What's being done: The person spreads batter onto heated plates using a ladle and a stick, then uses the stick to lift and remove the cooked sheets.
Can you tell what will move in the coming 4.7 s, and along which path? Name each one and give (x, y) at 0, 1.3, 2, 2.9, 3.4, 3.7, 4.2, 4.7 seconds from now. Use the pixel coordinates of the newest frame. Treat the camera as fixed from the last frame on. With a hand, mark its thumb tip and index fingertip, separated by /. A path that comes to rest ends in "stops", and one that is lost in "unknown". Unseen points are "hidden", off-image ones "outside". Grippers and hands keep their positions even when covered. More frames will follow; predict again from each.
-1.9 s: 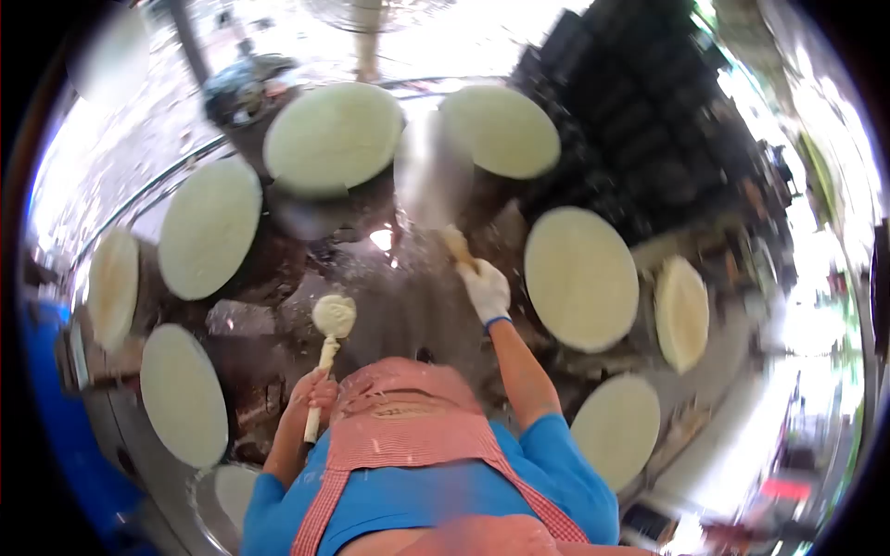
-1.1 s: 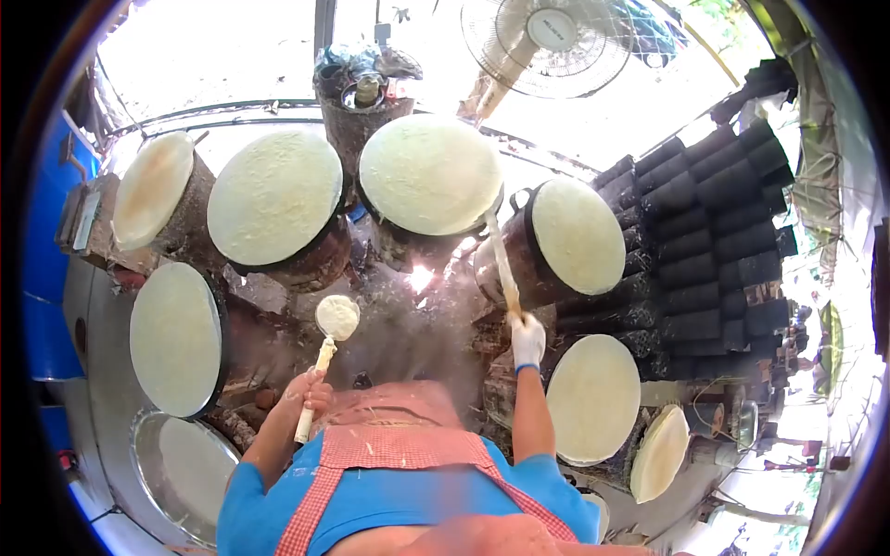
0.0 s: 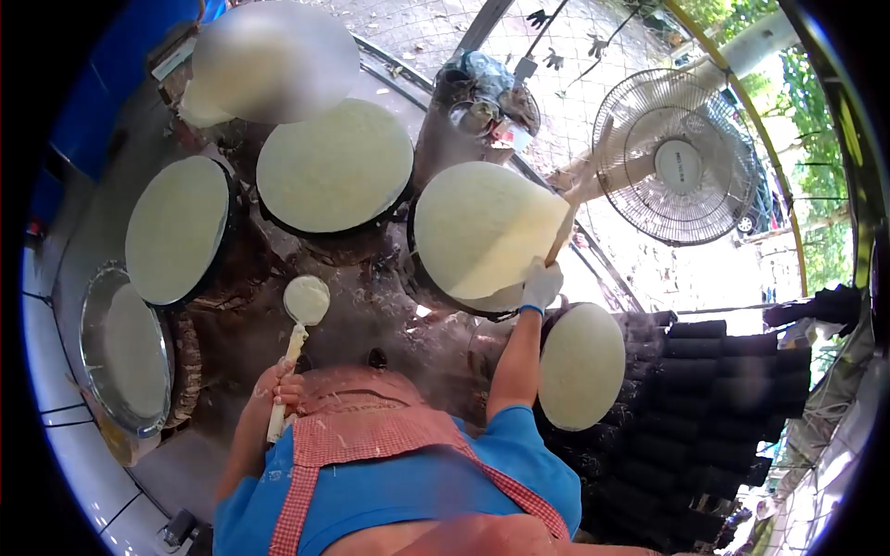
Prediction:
ladle with batter-coated handle: (296, 342) (164, 302) (152, 318) (150, 406) (76, 406) hidden (52, 382) (311, 334)
long flat wooden stick: (567, 220) outside (161, 135) (124, 364) (110, 373) hidden (98, 345) (393, 375)
thin round cooked sheet: (489, 231) (308, 29) (238, 80) stops
left hand: (287, 358)/(276, 379) (164, 324)/(163, 331) (154, 337)/(152, 345) (150, 400)/(154, 397) (79, 416)/(83, 410) unknown
right hand: (539, 261)/(541, 265) outside (206, 113)/(209, 106) (121, 337)/(125, 323) (125, 374)/(130, 358) (46, 345)/(46, 328) (147, 383)/(155, 376) (433, 443)/(442, 441)

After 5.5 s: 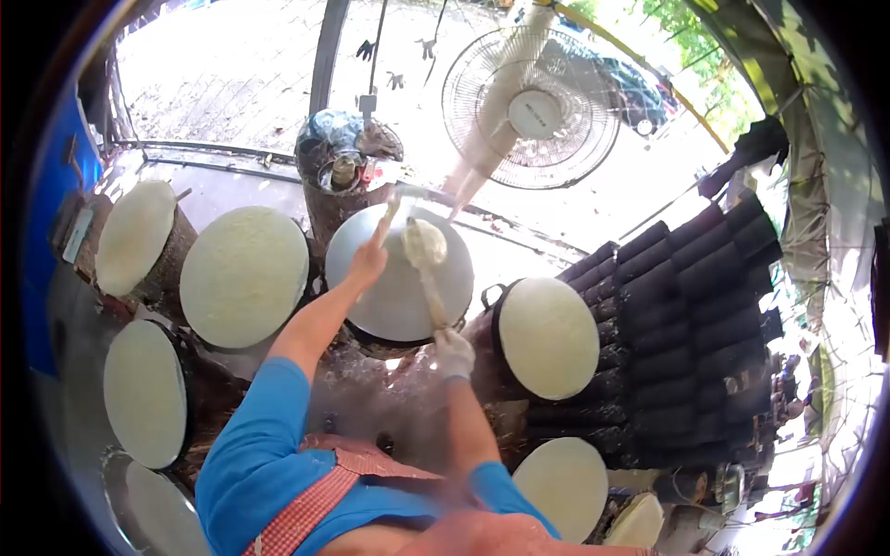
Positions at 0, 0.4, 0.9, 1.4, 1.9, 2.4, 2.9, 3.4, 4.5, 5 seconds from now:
ladle with batter-coated handle: (388, 218) (312, 294) (301, 312) (305, 314) (291, 349) (287, 389) (275, 409) (255, 422) (226, 442) (265, 424)
long flat wooden stick: (430, 288) (455, 275) (400, 266) (455, 263) (407, 245) (398, 273) (405, 295) (447, 333) (399, 339) (389, 346)
left hand: (377, 251)/(379, 218) (302, 324)/(305, 288) (290, 347)/(291, 314) (303, 351)/(292, 316) (295, 388)/(281, 364) (299, 425)/(286, 400) (293, 444)/(279, 424) (266, 457)/(251, 434) (225, 479)/(226, 494) (254, 452)/(248, 470)
right hand: (447, 333)/(452, 333) (450, 310)/(450, 308) (409, 306)/(410, 303) (461, 294)/(457, 292) (452, 287)/(447, 287) (451, 296)/(445, 294) (463, 297)/(455, 296) (522, 364)/(519, 360) (391, 377)/(400, 374) (416, 375)/(419, 372)

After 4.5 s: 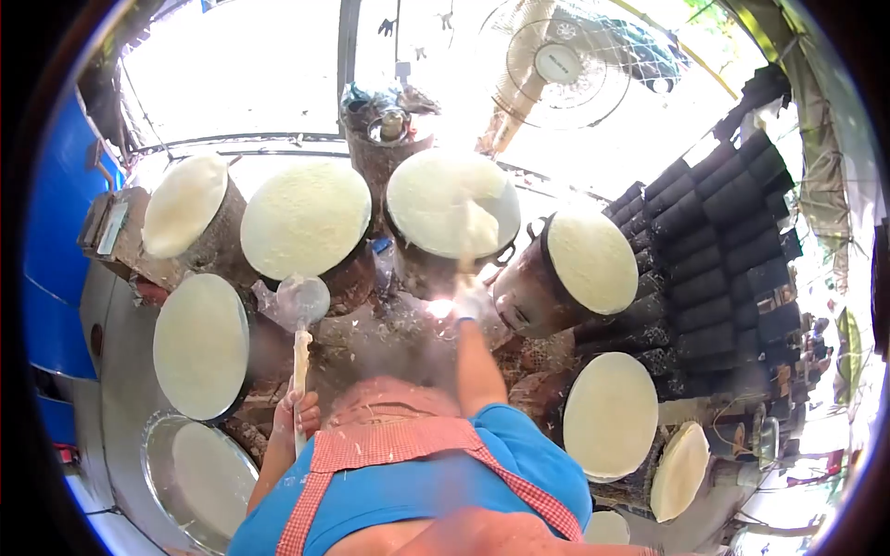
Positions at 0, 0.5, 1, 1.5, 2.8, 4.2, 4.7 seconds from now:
ladle with batter-coated handle: (302, 350) (341, 333) (371, 327) (353, 321) (420, 227) (487, 457) (453, 447)
long flat wooden stick: (466, 247) (455, 259) (514, 211) (517, 214) (469, 252) (554, 495) (555, 431)
left hand: (298, 391)/(296, 408) (329, 363)/(321, 382) (362, 347)/(361, 360) (346, 349)/(341, 363) (420, 239)/(417, 241) (477, 456)/(487, 463) (441, 449)/(438, 456)
right hand: (460, 282)/(467, 282) (481, 283)/(483, 282) (519, 246)/(522, 251) (509, 254)/(507, 249) (480, 287)/(486, 287) (528, 541)/(539, 544) (588, 468)/(595, 462)

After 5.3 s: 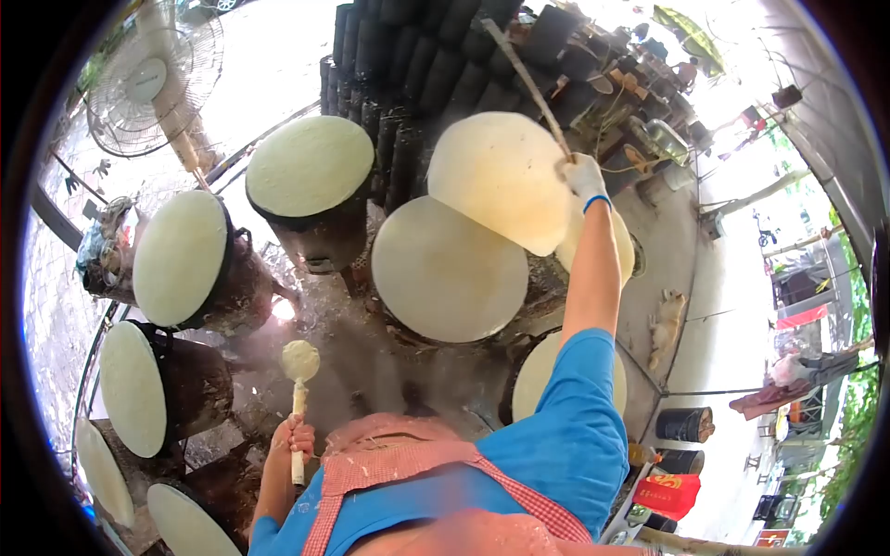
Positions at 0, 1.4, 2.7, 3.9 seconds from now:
ladle with batter-coated handle: (299, 400) outside hidden (406, 294)
long flat wooden stick: (531, 88) (295, 408) hidden (527, 344)
thin round cooked sheet: (502, 179) hidden hidden (589, 239)
left hand: (298, 414)/(292, 429) outside unknown
right hand: (563, 165)/(562, 168) (357, 399)/(357, 389) outside (545, 407)/(547, 395)

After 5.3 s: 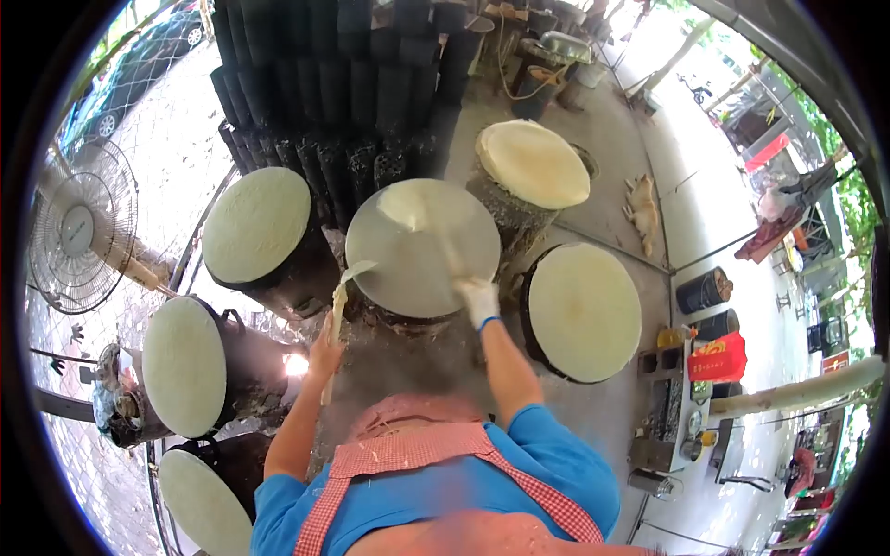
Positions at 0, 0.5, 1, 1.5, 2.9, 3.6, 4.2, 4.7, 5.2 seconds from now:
ladle with batter-coated handle: (338, 309) (334, 319) (345, 383) (346, 401) (315, 440) (310, 475) (344, 447) (369, 426) (337, 436)
long flat wooden stick: (448, 243) (437, 242) (452, 193) (416, 223) (446, 335) (471, 330) (435, 334) (492, 261) (505, 243)
left hand: (339, 343)/(329, 310) (341, 358)/(324, 329) (368, 413)/(344, 395) (373, 424)/(350, 412) (327, 459)/(315, 445) (317, 502)/(320, 512) (344, 472)/(339, 484) (369, 453)/(366, 465) (339, 459)/(339, 471)
right hand: (457, 282)/(455, 276) (482, 264)/(476, 263) (485, 226)/(480, 229) (466, 227)/(462, 228) (475, 376)/(477, 367) (472, 362)/(478, 358) (469, 361)/(475, 355) (500, 296)/(504, 290) (490, 301)/(487, 300)

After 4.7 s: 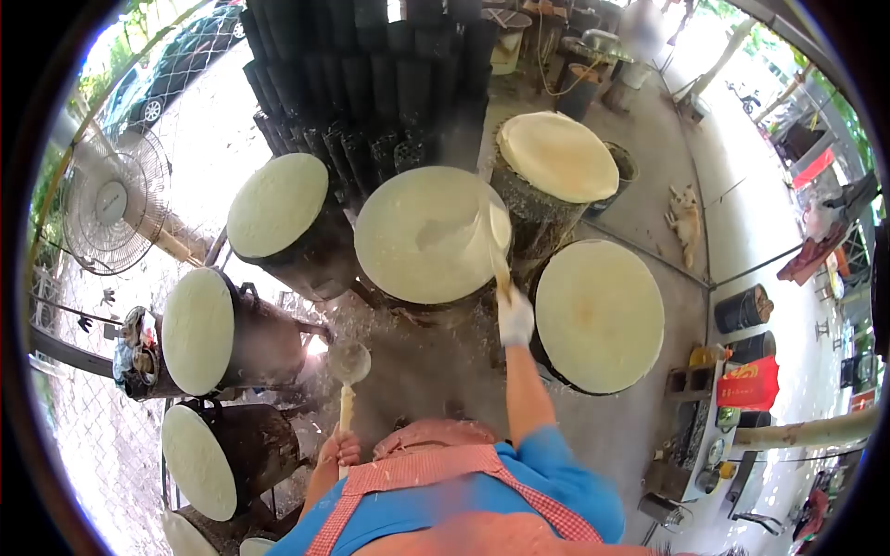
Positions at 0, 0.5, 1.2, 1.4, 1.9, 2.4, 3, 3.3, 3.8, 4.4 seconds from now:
ladle with batter-coated handle: (346, 403) (315, 409) (312, 355) (335, 296) (344, 322) (378, 389) (496, 465) (492, 465) (405, 479) outside
long flat wooden stick: (495, 250) (509, 232) (479, 261) (465, 269) (432, 298) (527, 300) (628, 443) (640, 452) (540, 378) (315, 500)
left hand: (342, 431)/(336, 441) (314, 431)/(311, 442) (309, 369)/(305, 379) (337, 310)/(334, 317) (352, 331)/(353, 344) (367, 408)/(369, 410) (483, 469)/(481, 481) (471, 472)/(470, 492) (406, 483)/(410, 484) outside
right hand: (500, 288)/(506, 283) (489, 292)/(487, 291) (502, 288)/(509, 287) (498, 306)/(507, 305) (461, 354)/(472, 344) (527, 363)/(538, 367) (622, 500)/(629, 499) (620, 505)/(621, 503) (561, 439)/(560, 441) (366, 486)/(366, 472)

